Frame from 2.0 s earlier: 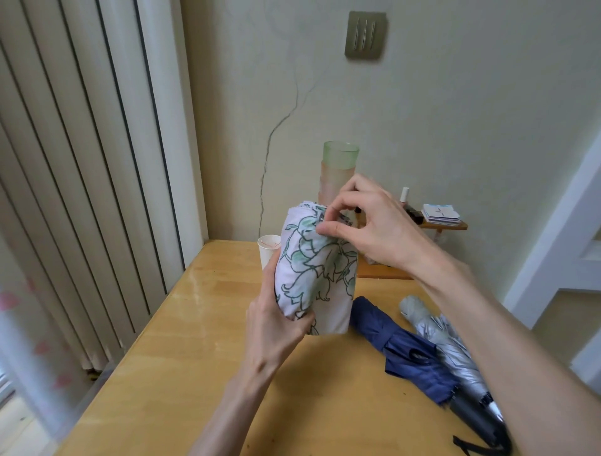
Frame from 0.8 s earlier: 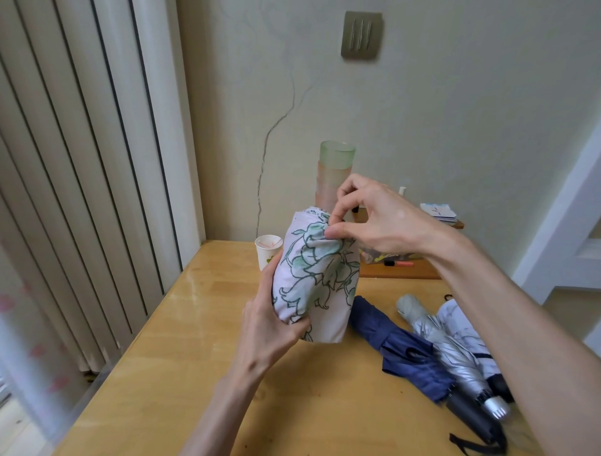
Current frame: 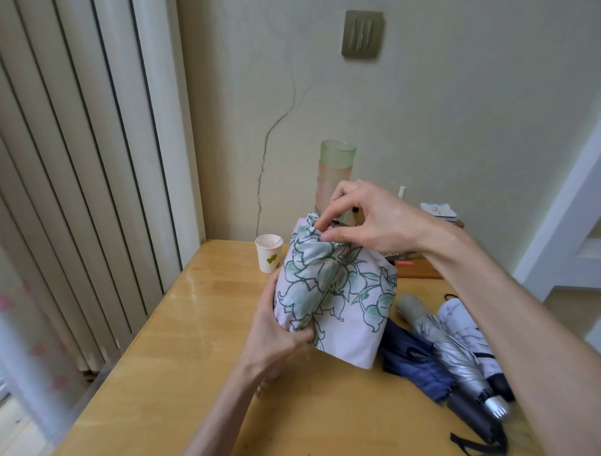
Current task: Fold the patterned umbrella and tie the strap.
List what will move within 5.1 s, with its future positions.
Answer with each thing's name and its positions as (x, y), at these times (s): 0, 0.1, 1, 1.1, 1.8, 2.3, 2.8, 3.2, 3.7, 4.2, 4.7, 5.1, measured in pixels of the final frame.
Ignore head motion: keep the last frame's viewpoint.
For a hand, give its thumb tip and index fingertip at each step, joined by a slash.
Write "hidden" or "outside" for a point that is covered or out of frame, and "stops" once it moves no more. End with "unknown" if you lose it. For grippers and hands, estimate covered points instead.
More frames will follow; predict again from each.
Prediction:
white folding umbrella with green floral pattern: (314, 280) (315, 280) (304, 282) (303, 282) (305, 279) (303, 278) (303, 278) (305, 277) (306, 278) (297, 273) stops
left hand: (309, 329)/(292, 271) (308, 331)/(292, 275) (313, 326)/(297, 286) (308, 326)/(294, 286) (309, 324)/(289, 275) (306, 323)/(288, 276) (307, 322)/(288, 274) (308, 322)/(287, 275) (313, 319)/(287, 272) (302, 317)/(280, 274) (312, 315)/(282, 277) (310, 314)/(278, 277)
right hand: (316, 238)/(313, 231) (322, 244)/(321, 236) (301, 220)/(301, 220) (294, 224)/(296, 223) (302, 228)/(302, 230) (304, 230)/(312, 232) (303, 229)/(306, 236) (303, 230)/(304, 232) (299, 241)/(309, 238) (299, 209)/(301, 215) (290, 232)/(300, 232) (290, 234)/(294, 228)

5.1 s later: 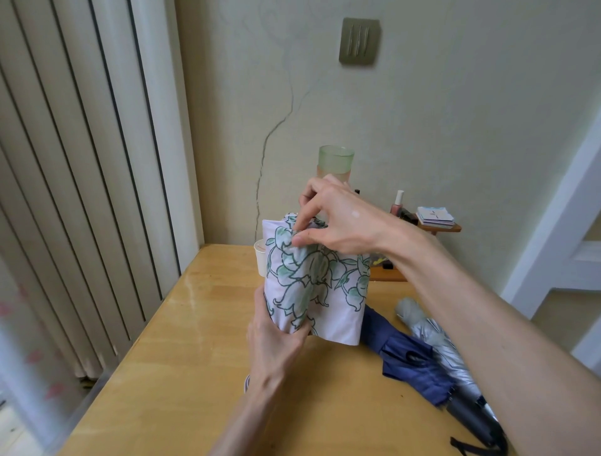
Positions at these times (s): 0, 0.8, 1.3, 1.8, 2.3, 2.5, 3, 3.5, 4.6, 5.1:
white folding umbrella with green floral pattern: (299, 280) (295, 279) (289, 281) (274, 275) (270, 279) (267, 281) (264, 283) (253, 272) (246, 260) (235, 258)
left hand: (310, 319)/(277, 281) (304, 325)/(280, 286) (303, 318)/(288, 296) (292, 311)/(277, 294) (284, 317)/(271, 294) (281, 315)/(267, 292) (272, 319)/(263, 300) (268, 296)/(262, 282) (265, 287)/(250, 273) (254, 287)/(238, 272)
right hand: (290, 239)/(294, 234) (302, 236)/(306, 226) (289, 233)/(291, 206) (336, 240)/(342, 229) (350, 234)/(355, 245) (342, 254)/(340, 259) (341, 264)/(339, 268) (326, 306)/(330, 227) (332, 282)/(340, 253) (321, 294)/(332, 241)

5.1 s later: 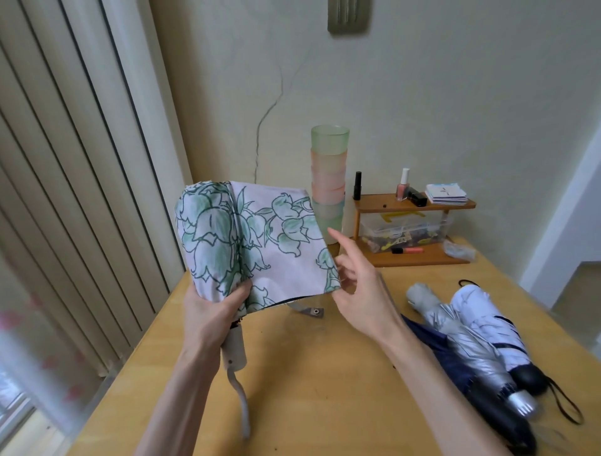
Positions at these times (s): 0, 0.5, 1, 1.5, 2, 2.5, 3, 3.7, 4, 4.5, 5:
white folding umbrella with green floral pattern: (225, 254) (252, 273) (245, 267) (265, 279) (280, 276) (294, 274) (302, 261) (298, 277) (294, 282) (286, 280) (284, 281)
left hand: (250, 283)/(232, 268) (254, 319)/(241, 288) (256, 306)/(237, 273) (283, 303)/(266, 285) (309, 320)/(304, 323) (313, 319)/(313, 313) (279, 277)/(290, 266) (320, 307)/(271, 243) (326, 292)/(281, 243) (325, 282)/(241, 247) (310, 288)/(272, 246)
right hand: (320, 286)/(328, 229) (326, 274)/(331, 268) (340, 265)/(345, 256) (331, 234)/(325, 242) (259, 219)/(259, 227) (279, 206)/(299, 205) (300, 181)/(318, 193) (260, 214)/(281, 195) (257, 234)/(268, 222) (249, 231)/(253, 223) (246, 242)/(231, 191)

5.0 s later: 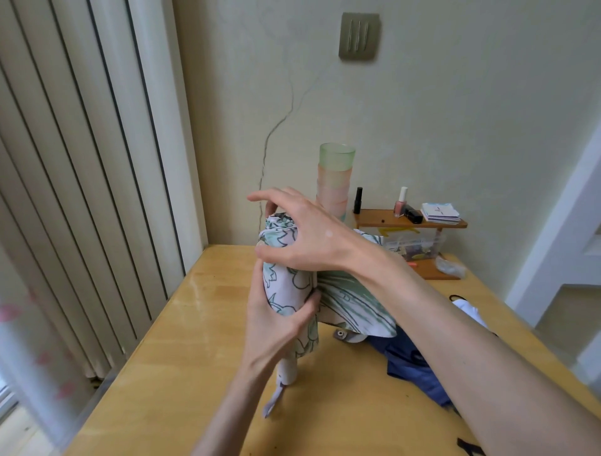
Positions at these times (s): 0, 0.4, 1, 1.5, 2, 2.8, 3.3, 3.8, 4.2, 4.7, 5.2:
white folding umbrella with green floral pattern: (292, 287) (269, 283) (263, 282) (253, 280) (248, 266) (256, 279) (252, 275) (252, 283) stops
left hand: (315, 294)/(281, 253) (286, 285)/(267, 266) (272, 291)/(260, 269) (262, 282)/(246, 266) (263, 263)/(236, 259) (259, 262)/(251, 254) (281, 269)/(250, 258) (264, 265)/(242, 256) (257, 265)/(258, 261) (265, 265)/(265, 265) (267, 262)/(262, 263)
right hand: (261, 248)/(248, 201) (287, 240)/(293, 213) (336, 235)/(340, 222) (332, 264)/(334, 254) (271, 350)/(275, 294) (300, 325)/(298, 314) (296, 331)/(295, 321) (288, 335)/(290, 317) (287, 335)/(287, 322) (292, 335)/(289, 318) (290, 333)/(289, 315)

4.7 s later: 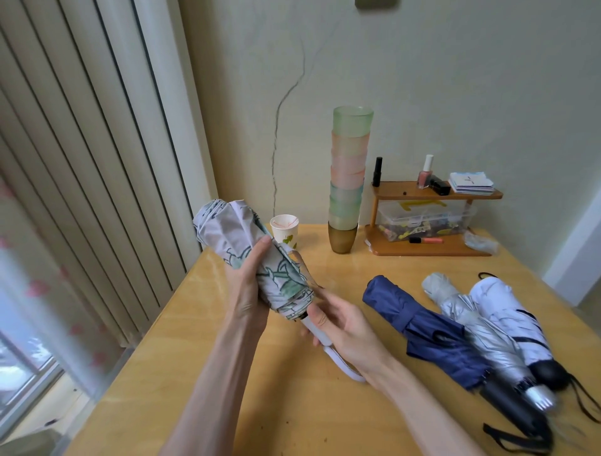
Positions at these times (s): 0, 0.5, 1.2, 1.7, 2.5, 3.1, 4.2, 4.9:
white folding umbrella with green floral pattern: (260, 262) (260, 259) (265, 263) (264, 261) (287, 260) (281, 261) (290, 258) (285, 259)
left hand: (274, 239)/(275, 240) (275, 236)/(272, 238) (271, 236)/(271, 235) (267, 228)/(264, 225) (312, 245)/(303, 243) (297, 238)/(297, 242) (288, 224)/(298, 237) (272, 222)/(298, 238)
right hand: (304, 312)/(301, 294) (301, 310)/(301, 292) (321, 293)/(307, 312) (312, 309)/(309, 291) (321, 258)/(319, 255) (319, 261)/(316, 268) (304, 272)/(306, 271) (304, 270)/(298, 255)

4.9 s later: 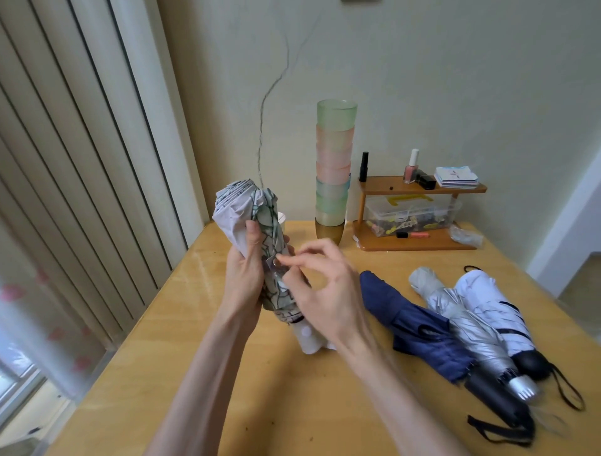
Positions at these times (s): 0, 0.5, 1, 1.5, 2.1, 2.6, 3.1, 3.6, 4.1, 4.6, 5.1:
white folding umbrella with green floral pattern: (268, 257) (309, 258) (322, 260) (327, 264) (328, 268) (336, 270) (332, 273) (333, 272) (333, 270) (339, 265) (331, 270)
left hand: (253, 219)/(282, 234) (274, 224)/(256, 207) (278, 222)/(280, 223) (287, 237)/(285, 232) (279, 243)/(280, 244) (286, 248)/(287, 239) (297, 255)/(285, 249) (278, 246)/(281, 251) (289, 239)/(286, 242) (272, 227)/(274, 237) (295, 242)/(281, 247)
right hand: (287, 267)/(281, 252) (292, 271)/(304, 264) (307, 277)/(321, 268) (313, 280)/(330, 273) (315, 285)/(336, 278) (323, 287)/(338, 279) (318, 292)/(334, 280) (319, 291)/(334, 280) (321, 288)/(339, 280) (325, 286)/(339, 271) (319, 287)/(332, 253)

